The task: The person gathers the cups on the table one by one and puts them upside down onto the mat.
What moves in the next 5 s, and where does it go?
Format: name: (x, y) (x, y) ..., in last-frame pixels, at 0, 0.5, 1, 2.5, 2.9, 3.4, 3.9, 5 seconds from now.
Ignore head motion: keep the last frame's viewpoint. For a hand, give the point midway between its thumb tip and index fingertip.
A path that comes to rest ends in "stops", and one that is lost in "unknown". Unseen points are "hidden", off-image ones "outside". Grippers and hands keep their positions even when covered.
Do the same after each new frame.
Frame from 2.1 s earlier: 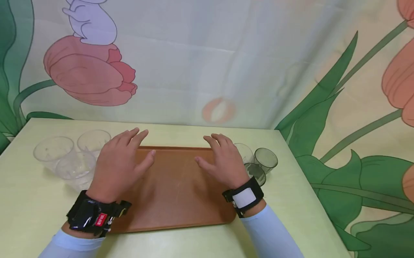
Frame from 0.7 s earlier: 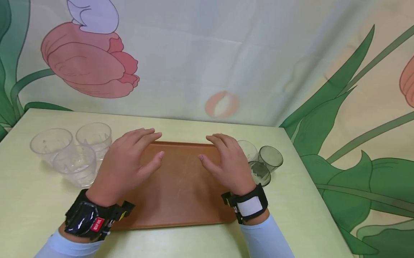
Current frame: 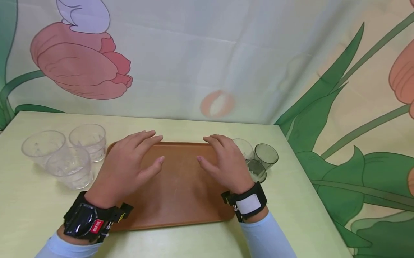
left hand: (163, 146) (167, 147) (170, 150) (177, 154) stops
right hand: (197, 145) (205, 147) (213, 150) (229, 156) (232, 158) (232, 160) (233, 161) (234, 164)

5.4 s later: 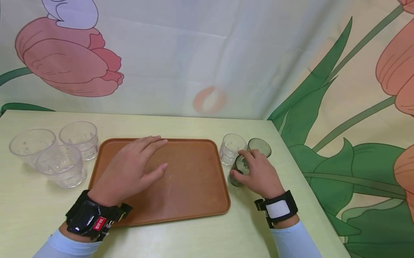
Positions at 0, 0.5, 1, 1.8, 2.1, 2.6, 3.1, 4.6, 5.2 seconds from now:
smoky gray glass cup: (239, 170) (238, 168) (234, 166) (226, 164) (223, 164) (220, 162) (215, 160) (196, 158) (190, 157)
right hand: (228, 158) (227, 156) (223, 154) (218, 153) (216, 153) (213, 152) (208, 149) (193, 148) (189, 146)

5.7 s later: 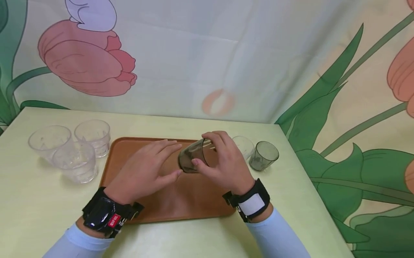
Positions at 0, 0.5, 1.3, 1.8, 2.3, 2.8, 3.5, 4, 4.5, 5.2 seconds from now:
smoky gray glass cup: (195, 156) (191, 156) (187, 158) stops
right hand: (195, 146) (193, 144) (192, 146) (191, 146) (192, 150) (194, 153) stops

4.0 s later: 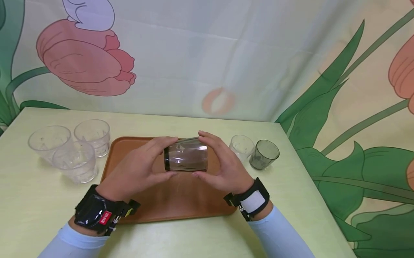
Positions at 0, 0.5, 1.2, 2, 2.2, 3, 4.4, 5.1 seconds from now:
smoky gray glass cup: (186, 156) (187, 155) (185, 155) (180, 156) (179, 157) (176, 156) (172, 154) (161, 149)
left hand: (176, 154) (175, 154) (175, 156) (175, 156) (175, 157) (175, 156) (171, 153) (160, 147)
right hand: (193, 153) (193, 153) (192, 153) (188, 153) (187, 154) (209, 154) (217, 166) (216, 167)

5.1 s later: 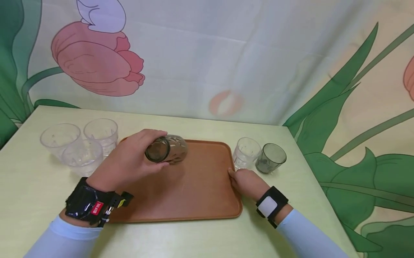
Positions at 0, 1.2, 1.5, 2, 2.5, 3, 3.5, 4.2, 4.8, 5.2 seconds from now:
smoky gray glass cup: (167, 149) (146, 145) (141, 142) (140, 142) (138, 143) (138, 143) (138, 143) (142, 142) stops
left hand: (167, 147) (149, 140) (146, 138) (145, 137) (144, 136) (144, 135) (144, 137) (146, 134) (154, 132) (158, 137)

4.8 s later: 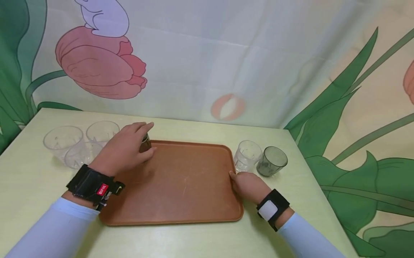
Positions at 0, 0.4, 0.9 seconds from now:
left hand: (155, 136) (159, 141) (165, 143)
right hand: (223, 171) (223, 172) (218, 164)

